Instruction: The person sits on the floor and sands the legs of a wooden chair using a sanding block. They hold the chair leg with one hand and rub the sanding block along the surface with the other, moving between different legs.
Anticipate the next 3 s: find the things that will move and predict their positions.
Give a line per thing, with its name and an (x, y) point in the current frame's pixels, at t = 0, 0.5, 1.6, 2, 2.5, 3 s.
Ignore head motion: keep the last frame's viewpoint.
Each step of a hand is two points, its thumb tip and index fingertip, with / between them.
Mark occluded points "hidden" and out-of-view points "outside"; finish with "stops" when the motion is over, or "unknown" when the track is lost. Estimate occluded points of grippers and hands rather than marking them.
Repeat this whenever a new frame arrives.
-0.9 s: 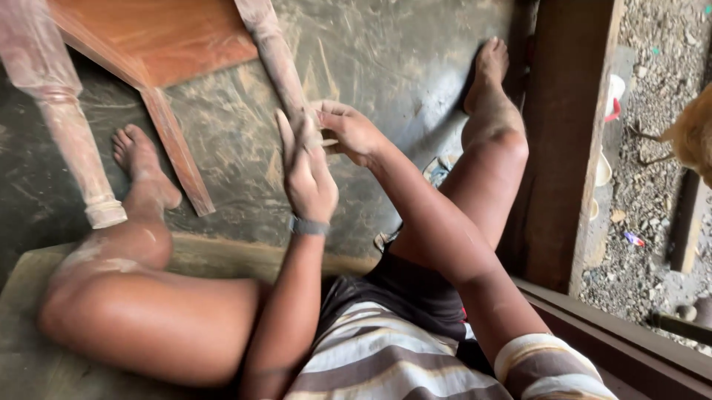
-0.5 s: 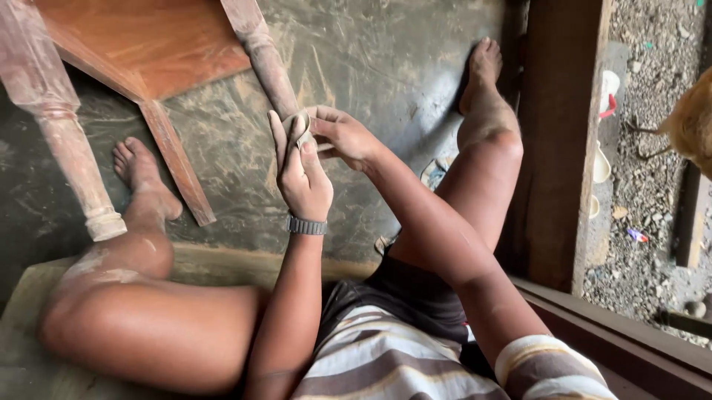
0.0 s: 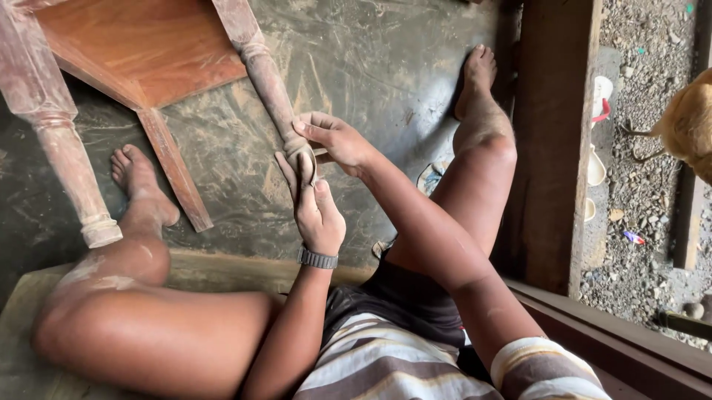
folded sandpaper: (305, 169) (285, 140) (268, 141) (280, 151) (288, 156) (282, 149)
left hand: (310, 169)/(307, 147) (292, 149)/(288, 128) (271, 150)/(285, 136) (275, 159)/(283, 141) (295, 167)/(289, 141) (298, 163)/(290, 139)
right hand: (293, 125)/(291, 129) (289, 127)/(286, 131) (293, 124)/(285, 113) (296, 121)/(287, 115) (305, 125)/(290, 125) (304, 122)/(291, 125)

